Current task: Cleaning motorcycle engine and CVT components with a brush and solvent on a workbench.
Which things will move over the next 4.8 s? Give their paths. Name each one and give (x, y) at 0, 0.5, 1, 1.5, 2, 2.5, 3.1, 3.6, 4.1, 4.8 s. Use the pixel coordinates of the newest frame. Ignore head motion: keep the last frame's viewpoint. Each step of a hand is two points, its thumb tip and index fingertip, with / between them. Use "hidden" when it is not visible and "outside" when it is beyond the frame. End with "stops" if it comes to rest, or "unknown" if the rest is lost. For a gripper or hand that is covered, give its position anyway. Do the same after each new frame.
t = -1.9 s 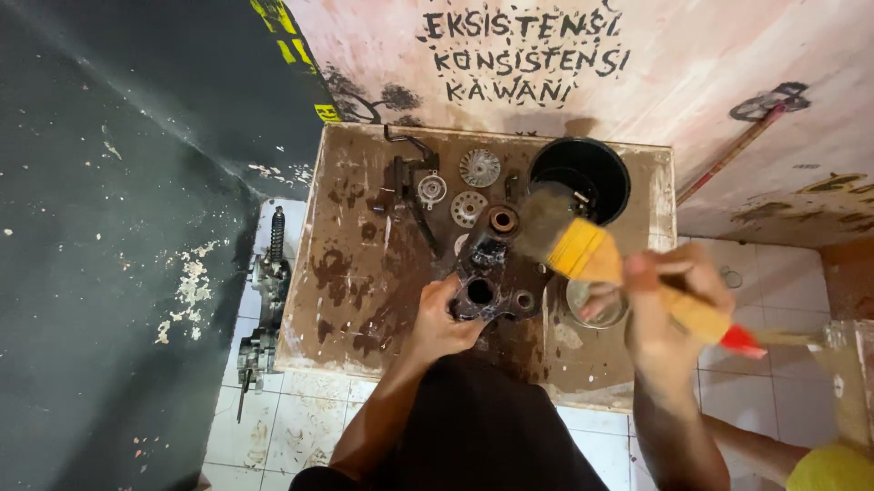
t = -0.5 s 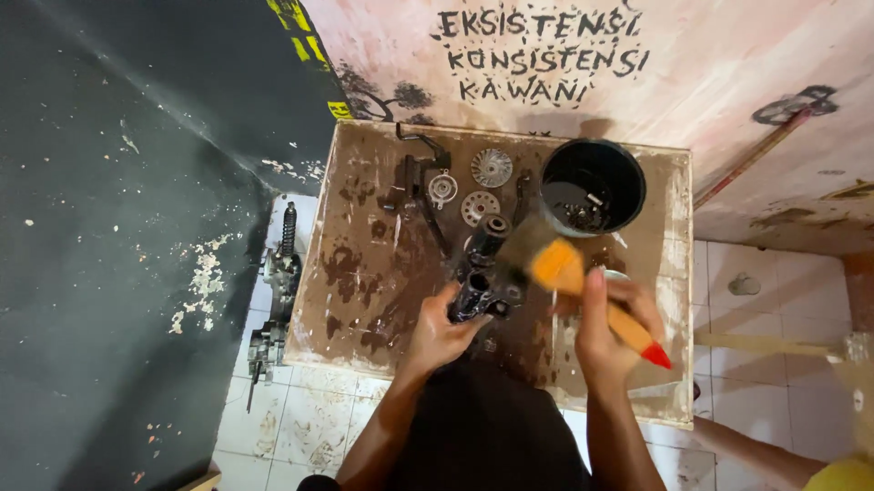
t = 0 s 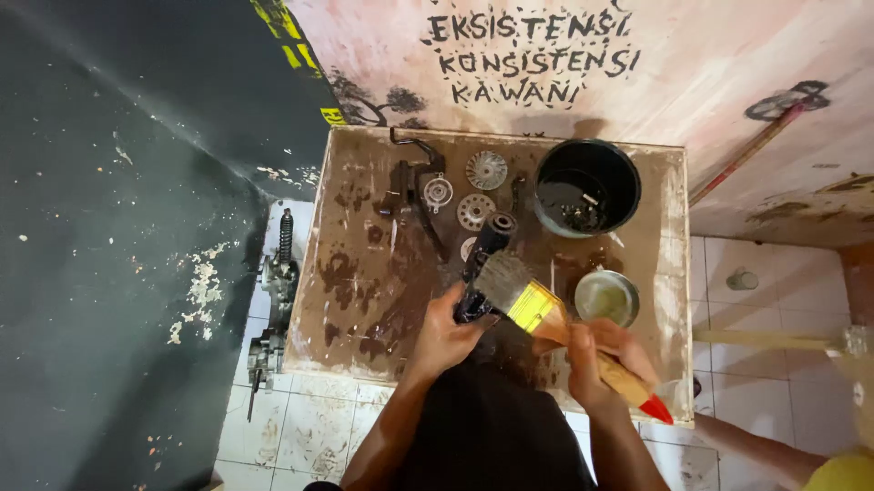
black metal engine mount bracket: (483, 269) (495, 280) (442, 274) (388, 276) (386, 268) (391, 275) (384, 272) stops
yellow paintbrush with red tip: (567, 334) (560, 318) (623, 278) (582, 344) (563, 336) (559, 331) (564, 343) (573, 358) (575, 384) (546, 299)
left hand: (496, 316)/(487, 292) (498, 318)/(492, 288) (454, 295)/(433, 285) (403, 276)/(389, 276) (399, 270)/(382, 271) (399, 278)/(383, 277) (466, 250)/(459, 240) (493, 193)/(483, 170) (501, 181)/(484, 154) (492, 191)/(482, 159)
right hand: (590, 321)/(591, 330) (575, 297)/(587, 290) (638, 267)/(641, 276) (584, 330)/(586, 342) (559, 326)/(564, 338) (555, 320)/(557, 330) (563, 328)/(562, 340) (571, 345)/(572, 357) (573, 368)/(573, 381) (537, 304)/(540, 292)

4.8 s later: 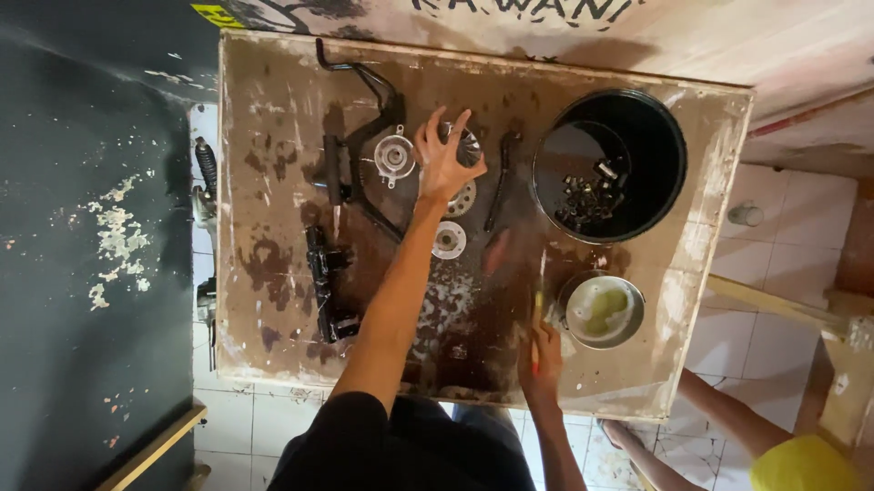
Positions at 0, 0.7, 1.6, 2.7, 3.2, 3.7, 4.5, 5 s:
yellow paintbrush with red tip: (537, 325) (519, 291) (519, 319) hidden hidden hidden hidden hidden
silver finned CVT pulley face: (453, 150) (422, 296) outside outside outside outside outside outside
reddish-brown piece of sandpaper: (497, 250) hidden (556, 300) outside outside outside outside outside
left hand: (481, 160)/(468, 111) (380, 250)/(427, 222) (342, 379)/(435, 337) outside outside outside outside outside
right hand: (525, 336)/(530, 322) (513, 327)/(511, 293) (533, 295)/(544, 285) outside outside outside outside outside

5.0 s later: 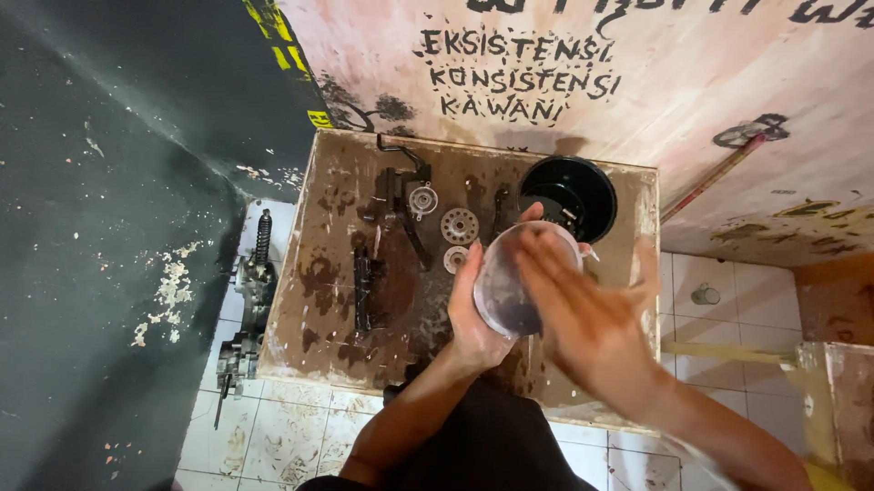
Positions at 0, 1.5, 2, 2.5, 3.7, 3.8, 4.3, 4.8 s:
silver finned CVT pulley face: (527, 278) (531, 282) (534, 284) (532, 282) (507, 260) (499, 251) (489, 247) (502, 255)
reddish-brown piece of sandpaper: (526, 251) (497, 287) (473, 306) (475, 304) (507, 279) (496, 291) (493, 297) (493, 304)
left hand: (471, 241)/(539, 208) (472, 237)/(552, 217) (487, 236)/(561, 225) (485, 243)/(552, 228) (435, 233)/(496, 179) (426, 235)/(480, 174) (414, 230)/(463, 172) (425, 233)/(469, 171)
right hand: (553, 301)/(519, 259) (544, 331)/(526, 288) (534, 326)/(501, 312) (544, 317)/(500, 310) (528, 345)/(508, 304) (534, 333)/(511, 293) (527, 330)/(506, 309) (547, 320)/(511, 305)

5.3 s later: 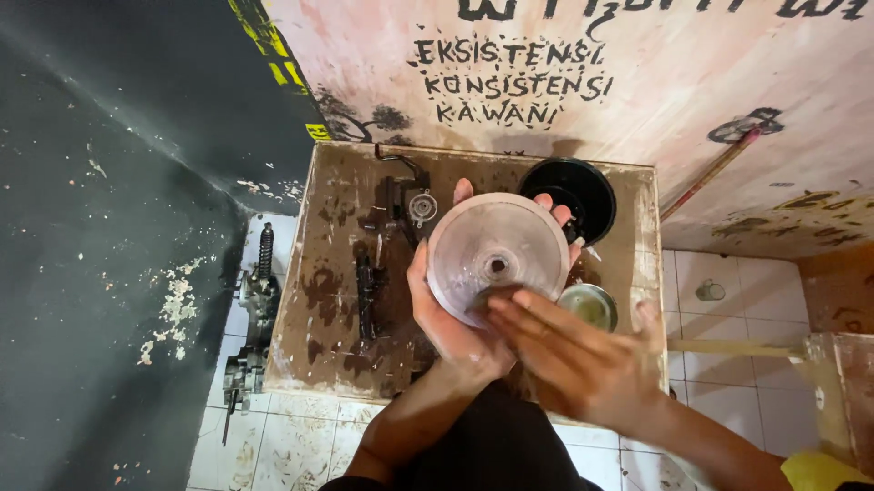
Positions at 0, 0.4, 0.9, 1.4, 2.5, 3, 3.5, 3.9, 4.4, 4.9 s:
silver finned CVT pulley face: (497, 261) (510, 272) (517, 276) (518, 277) (506, 266) (487, 260) (488, 258) (487, 255) (488, 255) (502, 255)
reddish-brown piece of sandpaper: (497, 301) (528, 264) (536, 242) (534, 239) (505, 256) (504, 259) (513, 256) (510, 267) (489, 296) (490, 308)
left hand: (418, 242)/(464, 179) (428, 247)/(491, 183) (453, 263)/(512, 194) (462, 277)/(522, 204) (428, 247)/(483, 192) (413, 242)/(457, 185) (413, 239)/(456, 185) (410, 236)/(458, 183) (416, 234)/(458, 179) (429, 231)/(474, 178)
right hand: (536, 331)/(513, 305) (537, 309)/(517, 296) (532, 303)/(519, 275) (535, 295)/(534, 255) (512, 296)/(498, 270) (509, 302)/(496, 274) (524, 301)/(503, 276) (535, 301)/(516, 273) (531, 326)/(514, 295) (526, 357)/(516, 305)

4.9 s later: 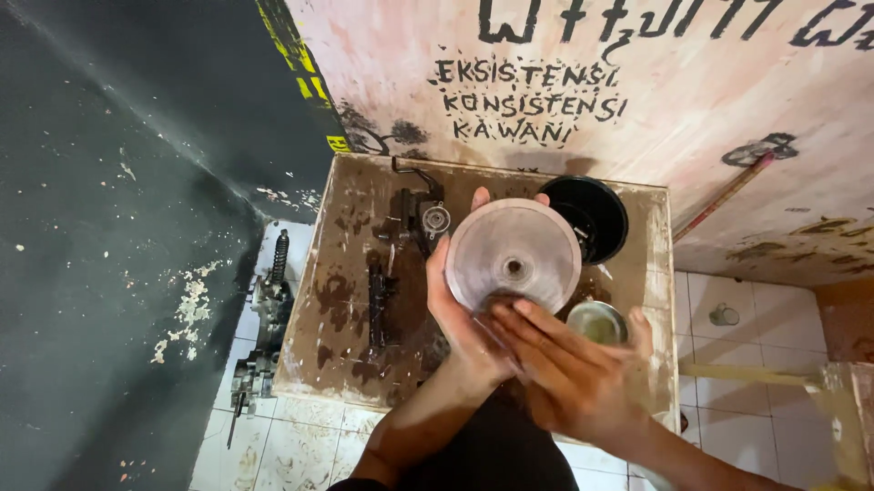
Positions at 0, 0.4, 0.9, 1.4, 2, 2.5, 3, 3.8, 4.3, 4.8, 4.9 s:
silver finned CVT pulley face: (512, 262) (508, 256) (511, 254) (544, 265) (538, 263) (544, 268) (532, 261) (527, 259) (511, 246) stops
reddish-brown piece of sandpaper: (498, 315) (549, 261) (534, 262) (512, 270) (547, 237) (524, 254) (492, 271) (477, 283) (497, 285) (527, 246) (524, 254)
left hand: (441, 236)/(487, 186) (435, 233)/(479, 180) (442, 229)/(491, 179) (478, 227)/(536, 190) (476, 221)/(534, 187) (480, 221)/(539, 190) (470, 221)/(525, 184) (459, 222)/(511, 182) (443, 220)/(485, 178) stops
right hand: (533, 365)/(525, 312) (550, 304)/(545, 273) (544, 293)/(535, 263) (538, 297)/(522, 276) (545, 289)/(532, 265) (540, 287)/(523, 252) (525, 300)/(508, 267) (511, 309)/(492, 294) (520, 311)/(506, 288) (535, 286)/(528, 255) (538, 288)/(530, 261)

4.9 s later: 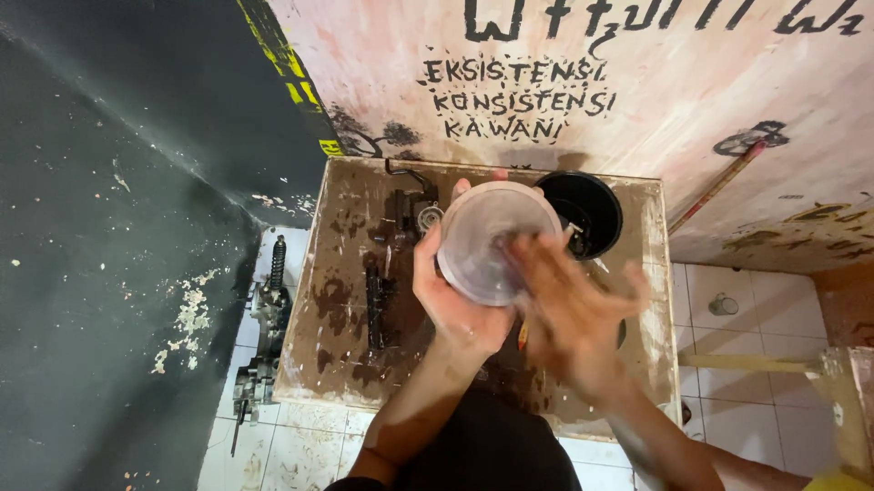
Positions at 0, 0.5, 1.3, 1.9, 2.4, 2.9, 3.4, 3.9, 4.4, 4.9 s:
silver finned CVT pulley face: (500, 243) (501, 241) (496, 248) (506, 247) (510, 254) stops
reddish-brown piece of sandpaper: (513, 251) (511, 250) (513, 272) (512, 246) (480, 262) (462, 279) (490, 258) (499, 223) (492, 239) (469, 289)
left hand: (432, 223)/(469, 176) (433, 222)/(466, 172) (424, 226)/(442, 171) (443, 220)/(465, 164) (446, 224)/(465, 168) (443, 221)/(462, 165) (437, 220)/(459, 162) (441, 220)/(474, 170) (433, 219)/(465, 162) (438, 219)/(465, 163)
right hand: (528, 284)/(520, 258) (529, 287)/(520, 255) (528, 304)/(519, 276) (522, 288)/(510, 260) (512, 285)/(496, 263) (499, 288)/(483, 273) (506, 288)/(490, 271) (504, 266)/(491, 240) (509, 267)/(495, 252) (502, 296)/(487, 281)

